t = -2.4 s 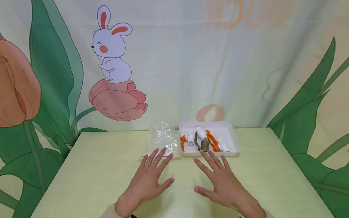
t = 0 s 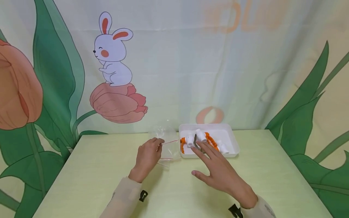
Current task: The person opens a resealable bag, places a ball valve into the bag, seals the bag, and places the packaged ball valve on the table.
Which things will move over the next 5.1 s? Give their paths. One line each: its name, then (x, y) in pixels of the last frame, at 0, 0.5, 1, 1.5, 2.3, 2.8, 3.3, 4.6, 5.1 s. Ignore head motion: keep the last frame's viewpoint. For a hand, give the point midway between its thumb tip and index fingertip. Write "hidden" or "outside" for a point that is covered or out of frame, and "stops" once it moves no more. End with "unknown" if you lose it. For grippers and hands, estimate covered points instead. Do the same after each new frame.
clear resealable bag with red strip: (166, 136) (164, 137) (165, 140) (173, 145) (181, 149) (183, 150) (185, 149) (173, 152) (170, 152)
left hand: (160, 140) (156, 135) (158, 135) (165, 138) (174, 141) (168, 142) (165, 144) (163, 146) (160, 147)
right hand: (186, 154) (185, 147) (183, 142) (179, 139) (180, 143) (185, 144) (192, 144) (196, 143) (200, 140)

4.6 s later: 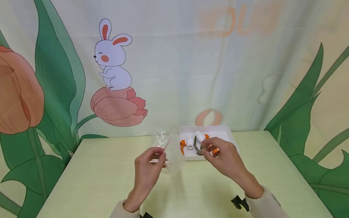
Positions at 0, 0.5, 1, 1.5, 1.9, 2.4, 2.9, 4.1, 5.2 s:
right hand: (195, 145) (199, 141) (199, 137) (199, 133) (201, 135) (198, 139) (194, 141) (195, 144) (199, 140)

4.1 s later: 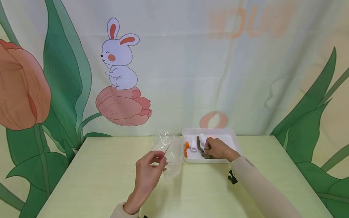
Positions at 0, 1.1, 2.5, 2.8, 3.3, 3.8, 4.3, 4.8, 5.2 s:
clear resealable bag with red strip: (173, 158) (172, 159) (176, 157) (177, 157) (181, 160) (183, 164) (184, 167) (187, 164) (188, 165)
brass ball valve with lever handle: (206, 151) (211, 146) (204, 142) (199, 145) (188, 152) (188, 158) (189, 162) (190, 154) (190, 155)
left hand: (163, 151) (162, 151) (165, 151) (167, 150) (171, 149) (174, 151) (174, 153) (177, 149) (178, 151)
right hand: (199, 146) (203, 142) (198, 139) (193, 143) (182, 149) (181, 152) stops

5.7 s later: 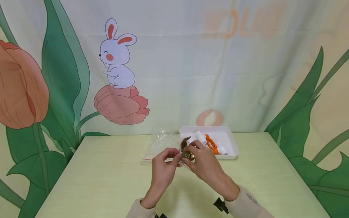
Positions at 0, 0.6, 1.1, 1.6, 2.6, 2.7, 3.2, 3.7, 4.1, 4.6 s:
clear resealable bag with red strip: (184, 163) (184, 164) (185, 164) (186, 166) (182, 167) (182, 167) (182, 167) stops
brass ball valve with lever handle: (187, 153) (188, 154) (182, 168) (184, 174) (177, 176) stops
right hand: (179, 151) (179, 153) (180, 151) (182, 148) (189, 148) (189, 149) (185, 153) (183, 153) (184, 155) (180, 159)

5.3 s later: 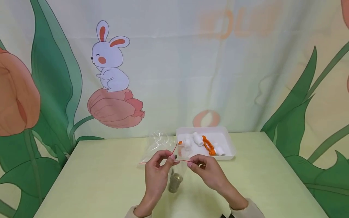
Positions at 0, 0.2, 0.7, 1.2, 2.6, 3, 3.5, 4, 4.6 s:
brass ball valve with lever handle: (174, 180) (177, 180) (185, 181) (191, 178) (188, 180) (188, 178) (185, 179) (185, 182) (189, 179)
left hand: (171, 150) (172, 150) (172, 151) (167, 149) (182, 147) (181, 148) stops
right hand: (182, 158) (184, 157) (186, 152) (189, 149) (186, 146) stops

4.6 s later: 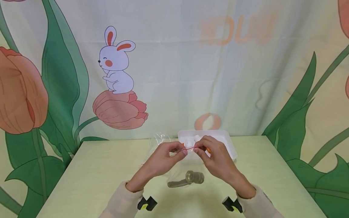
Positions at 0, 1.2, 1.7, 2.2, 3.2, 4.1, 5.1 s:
left hand: (182, 149) (185, 148) (186, 148) (182, 150) (179, 150) (178, 151) (175, 151)

